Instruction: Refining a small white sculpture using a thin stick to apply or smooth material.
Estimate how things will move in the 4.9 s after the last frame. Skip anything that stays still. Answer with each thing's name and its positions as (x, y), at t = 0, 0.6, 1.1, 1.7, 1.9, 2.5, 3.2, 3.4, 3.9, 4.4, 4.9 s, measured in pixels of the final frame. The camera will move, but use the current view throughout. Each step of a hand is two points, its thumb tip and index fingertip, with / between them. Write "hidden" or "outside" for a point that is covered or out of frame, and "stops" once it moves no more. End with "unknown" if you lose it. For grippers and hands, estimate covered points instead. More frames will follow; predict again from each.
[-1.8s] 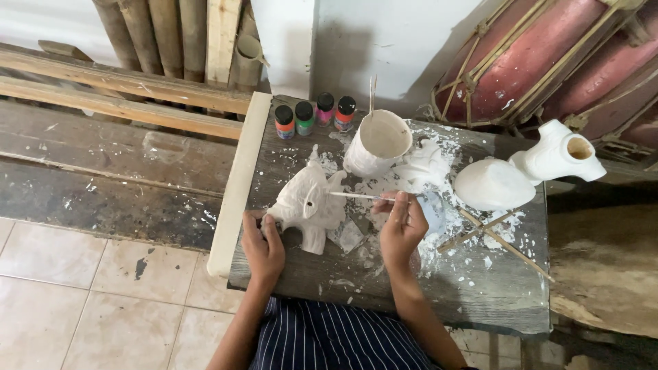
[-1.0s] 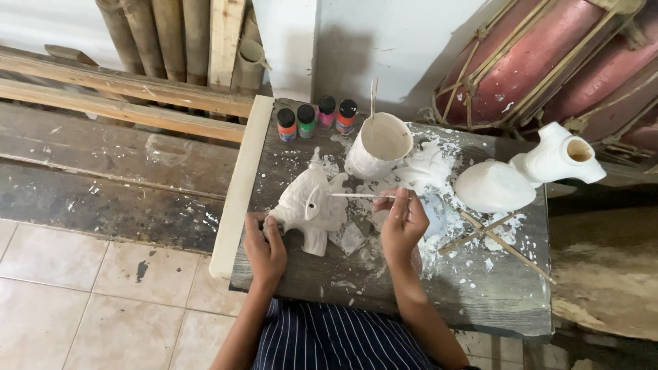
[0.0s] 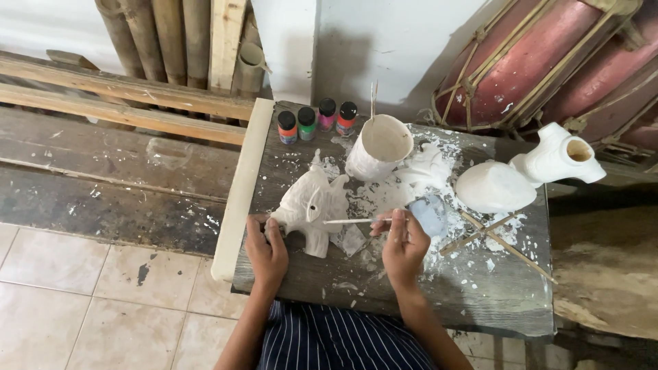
thin white sculpting stick: (359, 221) (357, 213) (365, 206) (359, 230) (362, 219) (362, 214) (352, 228) (356, 231) (354, 238) (364, 201) (360, 218)
right hand: (399, 213)/(380, 219) (390, 219)/(375, 222) (405, 201)/(385, 207) (396, 229)/(379, 233) (402, 216)/(384, 220) (398, 218)/(382, 219) (376, 255)/(365, 245) (380, 256)/(367, 249) (376, 256)/(365, 251) (399, 210)/(382, 209) (396, 220)/(380, 222)

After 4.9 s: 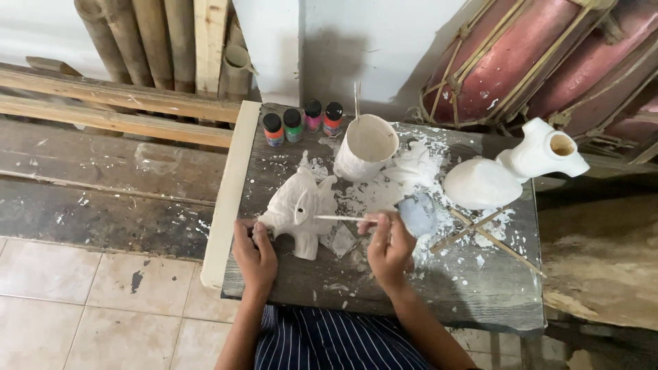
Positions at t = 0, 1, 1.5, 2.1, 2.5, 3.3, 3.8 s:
thin white sculpting stick: (347, 218) (354, 202) (352, 220) (349, 232) (353, 210) (351, 226) (350, 207)
right hand: (384, 219)/(368, 221) (387, 204)/(371, 207) (389, 224)/(373, 225) (384, 234)/(368, 236) (384, 212)/(368, 214) (386, 229)/(370, 229) (384, 212)/(368, 213)

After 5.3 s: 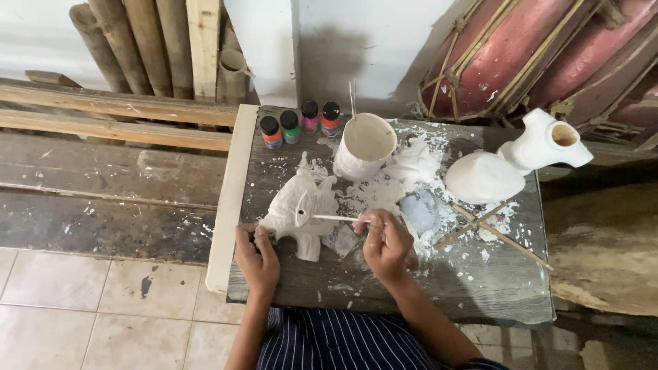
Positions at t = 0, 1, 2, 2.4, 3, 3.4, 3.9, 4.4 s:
thin white sculpting stick: (343, 218) (348, 206) (351, 199) (347, 227) (351, 224) (358, 200) (352, 227) (357, 207)
right hand: (375, 217)/(360, 222) (378, 203)/(362, 208) (383, 198)/(367, 203) (383, 222)/(369, 226) (381, 225)/(367, 230) (391, 199)/(374, 205) (387, 224)/(372, 229) (387, 206)/(371, 211)

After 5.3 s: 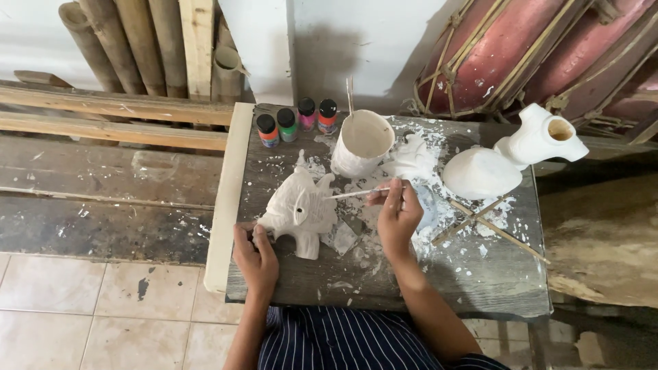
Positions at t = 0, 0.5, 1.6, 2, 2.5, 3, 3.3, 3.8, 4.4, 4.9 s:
thin white sculpting stick: (359, 192) (346, 213) (355, 202) (355, 200) (356, 202) (352, 211) (338, 221) (338, 229) (339, 226) (354, 219)
right hand: (398, 181)/(380, 191) (372, 228)/(362, 223) (401, 194)/(382, 201) (397, 191)/(378, 198) (395, 196)/(378, 200) (387, 219)/(373, 217) (366, 245)/(354, 238) (366, 255)/(356, 246) (379, 253)/(365, 241) (400, 229)/(382, 225)

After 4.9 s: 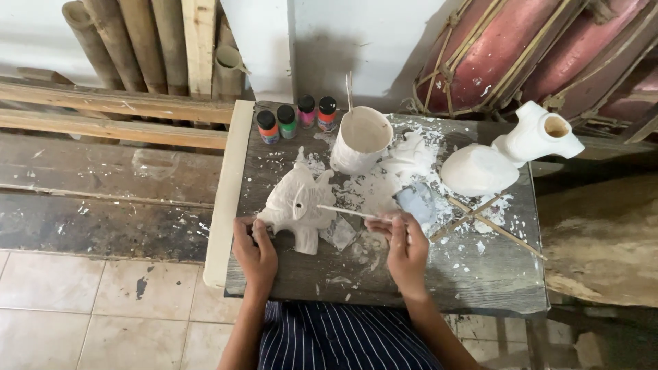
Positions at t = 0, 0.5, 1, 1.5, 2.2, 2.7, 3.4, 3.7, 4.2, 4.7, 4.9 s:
thin white sculpting stick: (353, 213) (357, 198) (357, 194) (353, 215) (354, 213) (351, 214) (344, 209) (344, 209) (341, 220) (352, 192) (344, 223)
right hand: (397, 223)/(381, 220) (394, 202)/(378, 203) (397, 195)/(381, 196) (395, 209)/(378, 213) (395, 210)/(378, 214) (384, 216)/(370, 219) (376, 211)/(364, 214) (377, 206)/(364, 210) (371, 218)/(359, 222) (385, 192)/(370, 197) (379, 226)/(367, 230)

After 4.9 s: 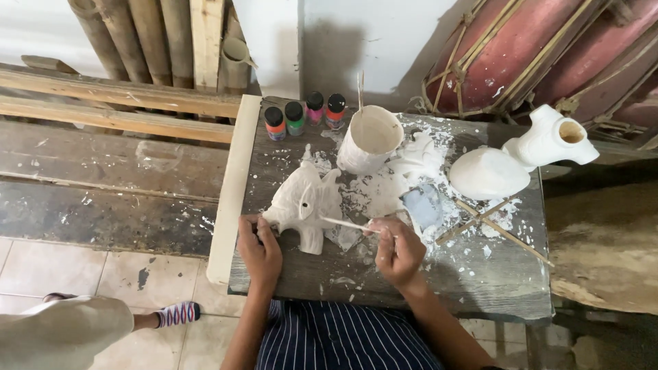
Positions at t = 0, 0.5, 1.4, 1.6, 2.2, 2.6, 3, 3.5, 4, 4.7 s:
thin white sculpting stick: (351, 225) (364, 198) (367, 206) (357, 227) (366, 194) (363, 202) (362, 196) (363, 193) (363, 200) (348, 224)
right hand: (387, 229)/(374, 232) (398, 203)/(384, 206) (398, 210)/(385, 211) (391, 232)/(379, 234) (408, 187)/(391, 194) (395, 204)/(382, 208) (402, 184)/(388, 195) (401, 182)/(387, 195) (398, 195)/(387, 205) (370, 249)/(364, 241)

